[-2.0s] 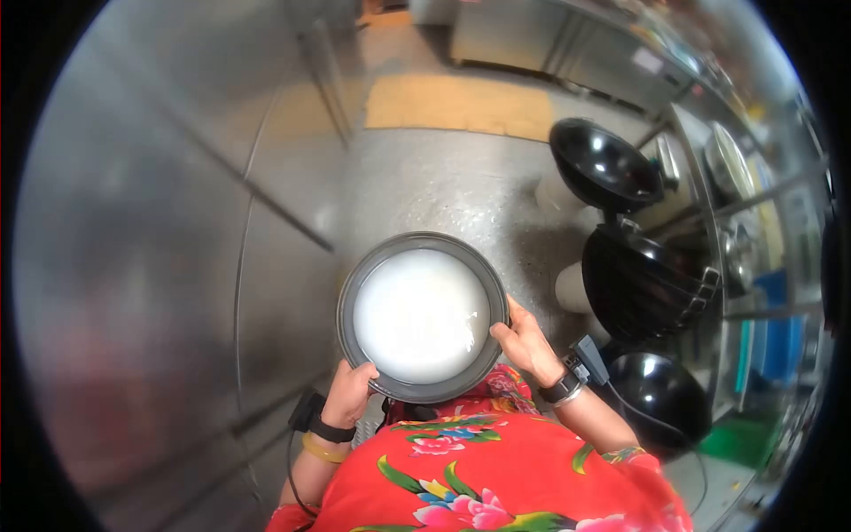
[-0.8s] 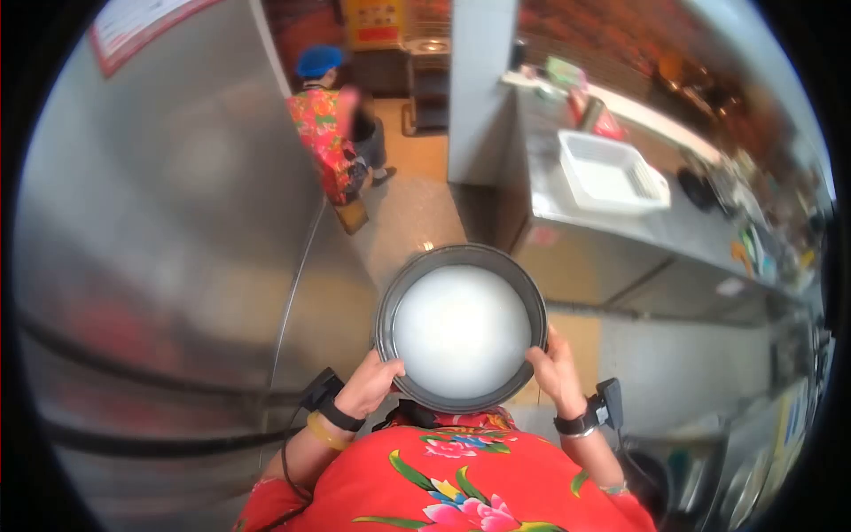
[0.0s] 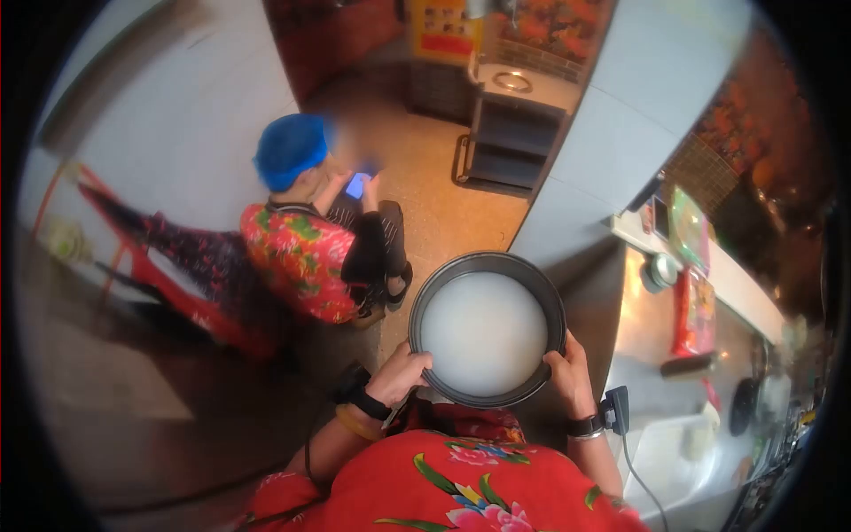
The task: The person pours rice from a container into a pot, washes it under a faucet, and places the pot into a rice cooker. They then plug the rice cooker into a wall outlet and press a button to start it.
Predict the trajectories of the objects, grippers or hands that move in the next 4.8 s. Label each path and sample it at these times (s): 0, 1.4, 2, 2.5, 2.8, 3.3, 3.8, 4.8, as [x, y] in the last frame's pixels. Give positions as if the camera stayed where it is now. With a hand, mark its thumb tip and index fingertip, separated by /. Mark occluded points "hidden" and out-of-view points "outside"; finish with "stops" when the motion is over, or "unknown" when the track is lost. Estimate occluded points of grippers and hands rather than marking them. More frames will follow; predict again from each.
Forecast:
dark inner pot of rice: [487, 330] [445, 104] [541, 117] [622, 133] [666, 151] [726, 195] [763, 235] [794, 283]
left hand: [431, 363]/[444, 351] [424, 117]/[427, 117] [519, 115]/[522, 116] [605, 120]/[607, 125] [653, 137]/[653, 142] [717, 183]/[718, 186] [758, 221]/[757, 225] [792, 272]/[791, 274]
right hand: [550, 356]/[545, 328] [474, 104]/[470, 99] [560, 128]/[562, 125] [628, 148]/[633, 149] [672, 165]/[674, 168] [729, 204]/[732, 209] [765, 247]/[766, 251] [793, 291]/[793, 291]

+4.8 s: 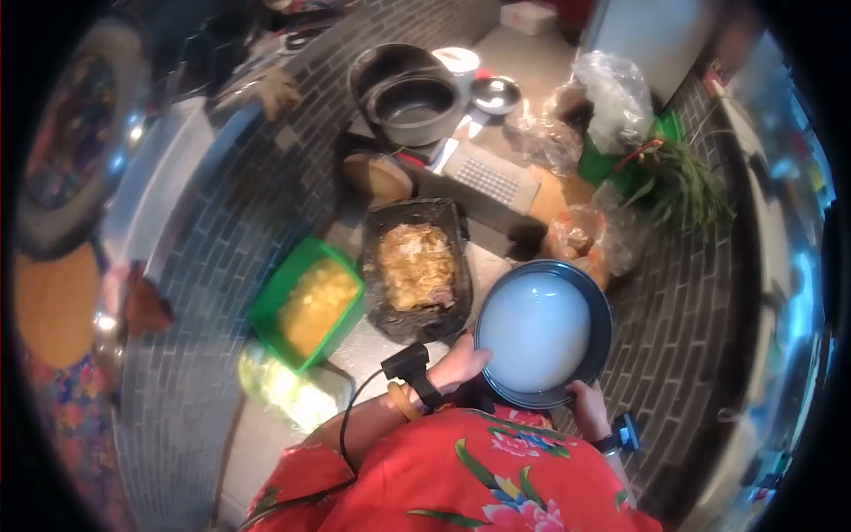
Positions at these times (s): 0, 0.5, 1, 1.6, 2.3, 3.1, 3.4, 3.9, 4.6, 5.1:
dark inner pot of rice: [543, 332] [580, 189] [524, 78] [467, 38] [443, 59] [454, 60] [455, 79] [451, 78] [449, 81] [455, 64]
white rice cooker: [455, 64] [455, 64] [455, 64] [455, 64] [455, 64] [455, 64] [455, 64] [453, 65] [450, 62] [445, 47]
left hand: [487, 345]/[493, 319] [545, 198]/[547, 190] [489, 73]/[490, 68] [449, 44]/[449, 47] [430, 53]/[429, 54] [438, 55]/[438, 57] [438, 74]/[439, 75] [433, 73]/[434, 75] [433, 79]/[426, 86] [441, 66]/[440, 68]
right hand: [565, 386]/[563, 381] [613, 230]/[612, 225] [564, 98]/[561, 99] [498, 34]/[496, 37] [461, 53]/[464, 50] [455, 57]/[455, 49] [466, 55]/[472, 52] [466, 67]/[469, 67] [465, 59]/[467, 58] [444, 31]/[447, 20]

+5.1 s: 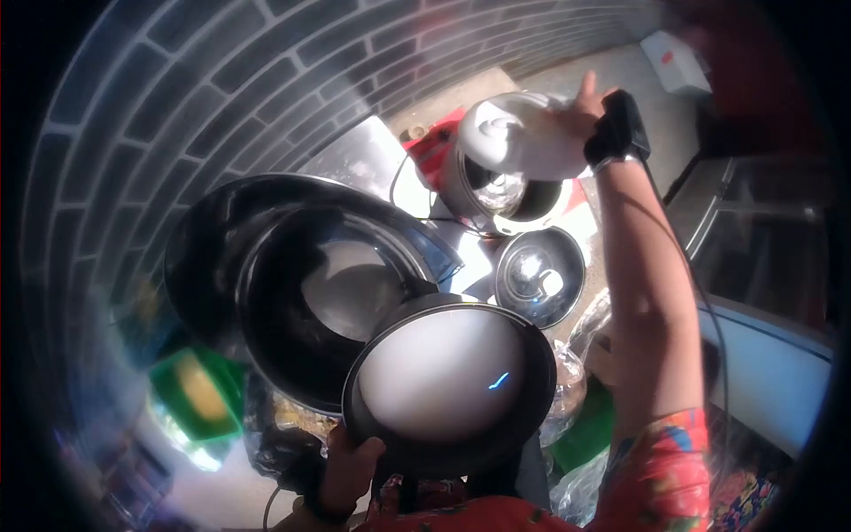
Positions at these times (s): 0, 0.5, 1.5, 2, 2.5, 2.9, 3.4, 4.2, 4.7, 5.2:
dark inner pot of rice: [448, 386] [498, 356] [437, 385] [491, 362] [556, 231] [538, 163] [527, 159] [521, 163] [521, 163] hidden
white rice cooker: [516, 160] [513, 172] [508, 167] [509, 163] [504, 141] [494, 111] [494, 111] [513, 138] [526, 155] [534, 182]
large empty dark pot: [335, 299] [335, 299] [335, 299] [335, 299] [335, 299] [335, 299] [335, 299] [335, 299] [335, 299] [342, 319]
left hand: [379, 446]/[381, 429] [423, 413]/[427, 391] [374, 442]/[375, 425] [422, 429]/[419, 394] [517, 279]/[517, 279] [505, 211]/[503, 201] [499, 205]/[494, 190] [546, 254]/[535, 229] [412, 403]/[413, 371] [212, 361]/[180, 361]
right hand: [552, 109]/[589, 73] [563, 178]/[572, 182] [527, 165]/[552, 157] [565, 75]/[567, 66] [515, 11]/[519, 11] [504, 0]/outside [573, 171]/[569, 162] [554, 42]/[564, 25] [565, 151]/[574, 122] [431, 333]/[443, 314]

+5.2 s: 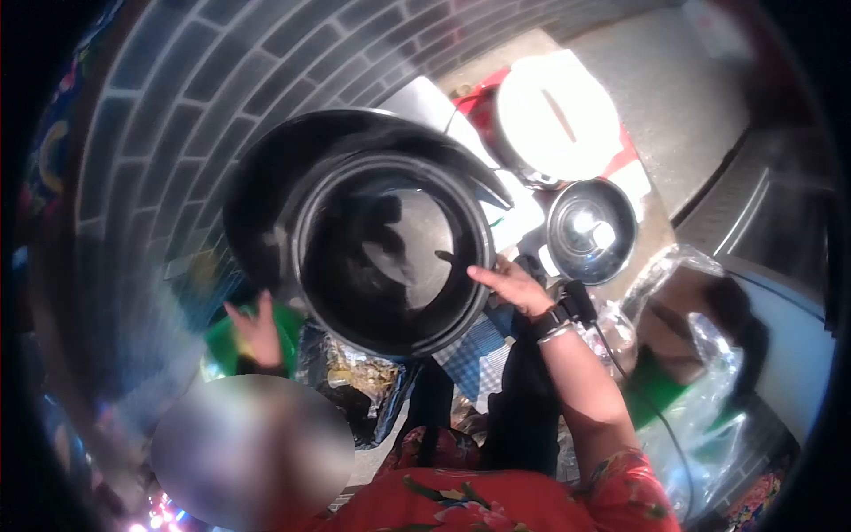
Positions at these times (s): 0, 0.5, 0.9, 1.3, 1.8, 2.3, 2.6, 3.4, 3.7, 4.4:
large empty dark pot: [391, 255] [387, 267] [512, 331] [711, 455] [681, 429] [681, 429] [681, 429] [681, 429] [681, 429] hidden
curved shiny metal sheet: [286, 160] [334, 161] [262, 185] [426, 326] [752, 408] [767, 459] [752, 428] [754, 377] stops
thin green stalk: hidden hidden hidden [609, 300] [697, 512] hidden hidden [742, 515] [741, 499] hidden
left hand: [263, 298]/[231, 300] [235, 219]/[231, 212] [203, 220]/[205, 210] [185, 337]/[195, 315] [682, 505]/[689, 489] [735, 520]/[738, 514] [718, 491]/[710, 475] [352, 361]/[355, 347] [381, 312]/[386, 301] [446, 165]/[442, 172]
right hand: [476, 268]/[491, 254] [453, 322]/[466, 297] [561, 505]/[581, 477] outside [678, 522]/[674, 504] unknown

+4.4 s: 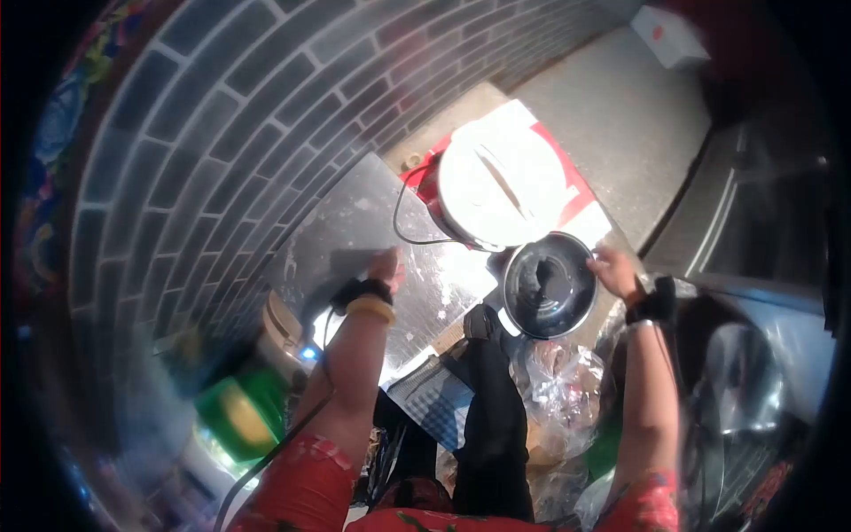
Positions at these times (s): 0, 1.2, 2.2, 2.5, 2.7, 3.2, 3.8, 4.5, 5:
white rice cooker: [500, 182] [501, 176] [325, 319] [302, 333] [311, 319] [318, 301] [311, 292] stops
black power cord: [398, 229] [398, 229] [398, 229] [398, 229] [398, 229] [398, 229] [339, 426] [339, 453] [402, 343]
left hand: [398, 246]/[396, 252] [455, 154]/[455, 154] [259, 362]/[256, 342] [260, 370]/[244, 351] [263, 353]/[258, 334] [266, 332]/[264, 315] [287, 428]/[289, 428] [275, 479]/[279, 479] [281, 447]/[279, 439]
right hand: [590, 262]/[595, 252] [562, 163]/[543, 160] [375, 266]/[362, 265] [329, 281]/[324, 270] [342, 264]/[335, 267] [384, 258]/[377, 257] [370, 404]/[385, 408] [354, 410]/[352, 408] [420, 349]/[410, 356]

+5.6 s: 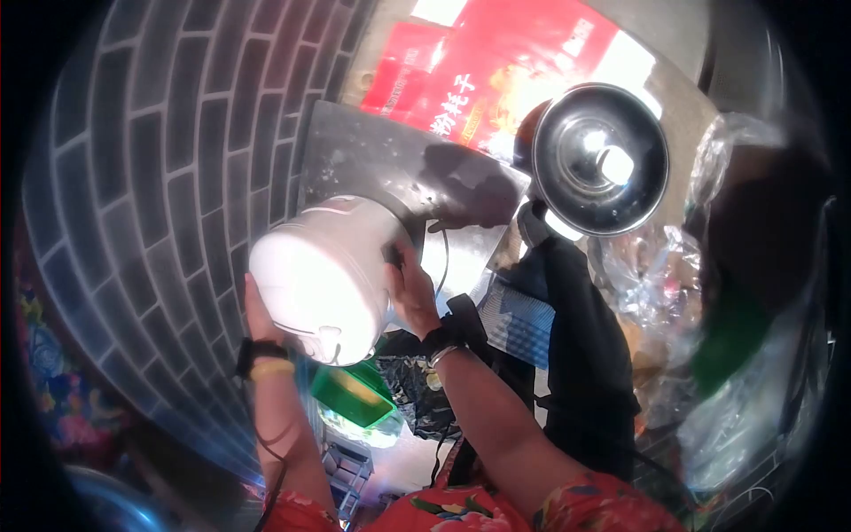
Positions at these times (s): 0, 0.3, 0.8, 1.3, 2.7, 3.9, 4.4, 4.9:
white rice cooker: [332, 277] [325, 274] [372, 290] [366, 292] [391, 295] [371, 298] [374, 302] [373, 306]
black power cord: [441, 259] [417, 281] [461, 295] [473, 253] hidden [407, 198] [385, 190] [395, 195]
left hand: [247, 275]/[271, 266] [249, 252]/[246, 244] [370, 308]/[350, 237] [312, 324]/[274, 306] [340, 314]/[370, 297] [315, 207]/[346, 226] [348, 201]/[357, 215] [339, 372]/[346, 348]
right hand: [389, 265]/[397, 246] [403, 290]/[408, 286] [458, 296]/[457, 295] [456, 248]/[465, 242] [471, 261]/[465, 259] [408, 205]/[419, 207] [389, 198]/[399, 200] [398, 202]/[406, 207]

